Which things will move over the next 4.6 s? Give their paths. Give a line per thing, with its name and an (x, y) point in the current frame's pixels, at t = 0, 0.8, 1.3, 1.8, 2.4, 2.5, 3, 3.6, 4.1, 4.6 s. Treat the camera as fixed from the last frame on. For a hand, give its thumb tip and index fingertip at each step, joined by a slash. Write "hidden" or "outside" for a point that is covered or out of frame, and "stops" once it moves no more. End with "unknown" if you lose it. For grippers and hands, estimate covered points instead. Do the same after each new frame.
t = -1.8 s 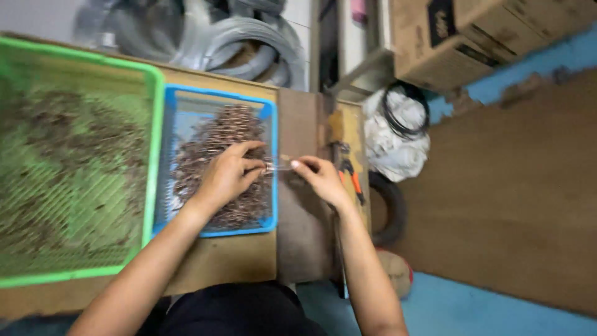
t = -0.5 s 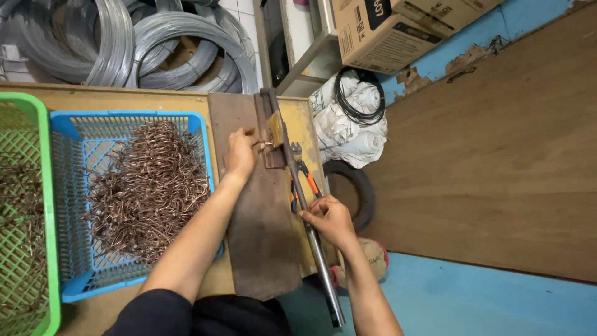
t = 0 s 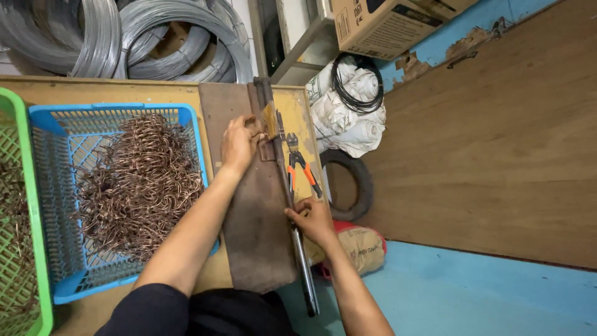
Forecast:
metal bender lever with chrome handle: (290, 202) (290, 198) (289, 198) (291, 193) (289, 198) (288, 199) (299, 204) (290, 209) (276, 212) (276, 212)
short copper wire piece: (264, 136) (263, 133) (268, 134) (268, 131) (267, 138) (265, 138) (267, 149) (255, 171) (195, 234) (67, 210)
left hand: (261, 139)/(259, 133) (264, 136)/(263, 132) (263, 132)/(264, 127) (260, 132)/(265, 128) (265, 129)/(260, 127) (265, 129)/(259, 130) (265, 152)/(264, 148) (245, 176)/(245, 171) (184, 243)/(182, 238) (59, 220)/(53, 215)
right hand: (285, 213)/(295, 215) (291, 180)/(289, 213) (288, 188)/(278, 218) (289, 188)/(279, 218) (282, 204)/(293, 207) (281, 204)/(293, 208) (294, 201)/(302, 202) (285, 203)/(293, 207) (246, 208)/(252, 194) (84, 212)/(79, 205)

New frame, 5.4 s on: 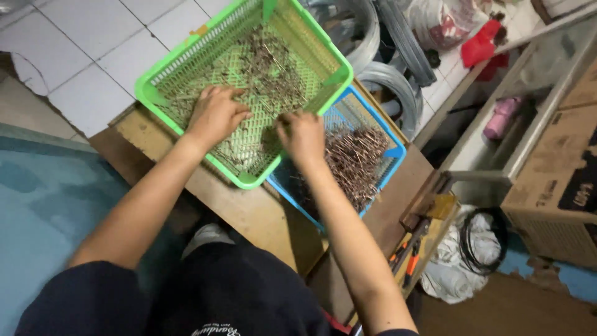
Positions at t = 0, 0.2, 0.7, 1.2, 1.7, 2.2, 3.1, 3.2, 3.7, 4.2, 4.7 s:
metal bender lever with chrome handle: (399, 261) (399, 261) (399, 261) (399, 261) (399, 261) (399, 261) (408, 281) (413, 283) (414, 283) (412, 282) (420, 278)
short copper wire piece: hidden hidden (240, 124) (263, 115) (326, 151) (391, 226) (422, 210) (419, 211) (424, 215) (427, 219) (429, 218)
left hand: (247, 116)/(248, 110) (237, 113)/(238, 110) (232, 102)/(232, 98) (246, 110)/(246, 97) (313, 152)/(323, 148) (381, 222)/(389, 222) (414, 206)/(416, 206) (411, 207)/(413, 207) (417, 211)/(418, 210) (427, 221)/(429, 214) (429, 220)/(432, 218)
right hand: (278, 126)/(282, 121) (237, 143)/(246, 137) (239, 126)/(244, 126) (270, 110)/(269, 112) (330, 155)/(328, 155) (398, 230)/(390, 232) (403, 286)/(405, 289) (410, 289)/(411, 290) (412, 290)/(415, 290) (406, 286)/(410, 288) (431, 277)/(403, 278)

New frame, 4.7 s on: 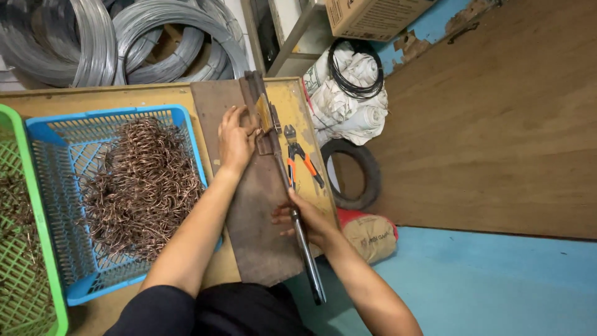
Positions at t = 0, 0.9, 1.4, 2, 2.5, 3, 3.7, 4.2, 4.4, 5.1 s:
metal bender lever with chrome handle: (291, 192) (288, 191) (288, 187) (285, 188) (286, 190) (286, 192) (305, 188) (291, 198) (287, 196) (275, 201)
short copper wire piece: (258, 132) (261, 134) (262, 130) (261, 133) (263, 133) (261, 134) (274, 154) (257, 158) (262, 161) (203, 224)
left hand: (260, 133)/(260, 129) (258, 125)/(260, 136) (258, 121)/(259, 125) (255, 121)/(258, 129) (258, 122)/(255, 124) (260, 129)/(253, 129) (272, 155)/(272, 151) (248, 165)/(247, 160) (252, 167)/(251, 162) (188, 235)/(188, 231)
right hand: (292, 186)/(281, 206) (285, 182)/(279, 216) (283, 180)/(283, 202) (278, 181)/(279, 206) (283, 181)/(277, 213) (282, 193)/(288, 201) (302, 178)/(306, 187) (285, 202)/(292, 205) (283, 198)/(291, 197) (219, 219)/(220, 208)

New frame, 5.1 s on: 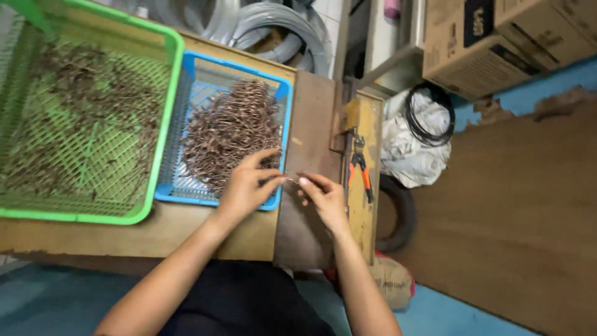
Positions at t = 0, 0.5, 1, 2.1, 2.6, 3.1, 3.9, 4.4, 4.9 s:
metal bender lever with chrome handle: (344, 191) (344, 191) (344, 191) (344, 191) (344, 191) (344, 191) (344, 191) (347, 199) (366, 193)
short copper wire piece: (291, 180) (209, 152) hidden hidden hidden hidden hidden hidden hidden
short copper wire piece: hidden hidden hidden (83, 141) (156, 120) (263, 129) (318, 145) (336, 135) (328, 134)
left hand: (281, 182)/(282, 178) (198, 161)/(197, 157) (185, 158)/(185, 164) (66, 142)/(73, 137) (124, 123)/(123, 102) (247, 133)/(253, 127) (305, 143)/(310, 140) (328, 134)/(330, 134) (323, 131)/(321, 114)
right hand: (303, 182)/(304, 176) (218, 157)/(221, 150) (197, 147)/(201, 138) (85, 144)/(92, 145) (162, 120)/(164, 126) (267, 132)/(270, 123) (328, 145)/(329, 144) (353, 200)/(345, 205) (367, 195)/(367, 203)

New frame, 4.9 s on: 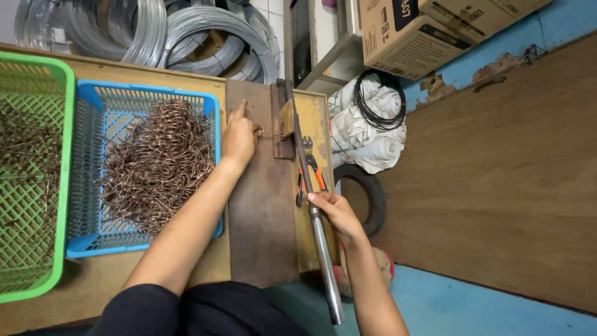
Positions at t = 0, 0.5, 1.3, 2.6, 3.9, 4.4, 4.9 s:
metal bender lever with chrome handle: (311, 194) (311, 195) (306, 195) (300, 203) (303, 194) (303, 191) (298, 190)
short copper wire piece: (267, 136) (268, 136) (267, 138) (282, 135) (288, 131) (288, 129) (284, 130)
left hand: (261, 134)/(255, 116) (262, 140)/(258, 133) (264, 138)/(261, 139) (274, 137)/(281, 138) (284, 124)/(285, 120) (286, 126)/(286, 125) (283, 122)/(281, 124)
right hand: (310, 196)/(313, 204) (309, 197)/(316, 206) (305, 198)/(311, 206) (301, 204)/(298, 210) (299, 179)/(289, 210) (301, 175)/(301, 196) (291, 177)/(290, 203)

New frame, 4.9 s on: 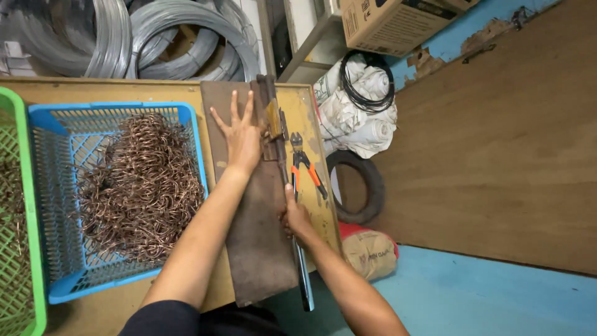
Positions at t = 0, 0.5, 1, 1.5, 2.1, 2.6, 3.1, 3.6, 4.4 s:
metal bender lever with chrome handle: (288, 196) (288, 201) (304, 194) (305, 192) (282, 202) stops
short copper wire piece: (267, 134) (265, 136) (267, 141) (264, 153) (243, 187) (186, 254) (123, 180) (134, 181) hidden
left hand: (266, 126)/(264, 128) (267, 129)/(264, 130) (266, 141)/(265, 140) (258, 156)/(255, 152) (241, 191)/(243, 187) (170, 263)/(176, 258) (115, 183)/(115, 175) (120, 181)/(116, 174) outside
right hand: (279, 185)/(281, 209) (283, 207)/(293, 208) (298, 193)/(307, 198) (300, 191)/(307, 197) (278, 201)/(287, 204) (196, 252)/(187, 235) (132, 191)/(130, 183) (140, 187)/(146, 180) outside

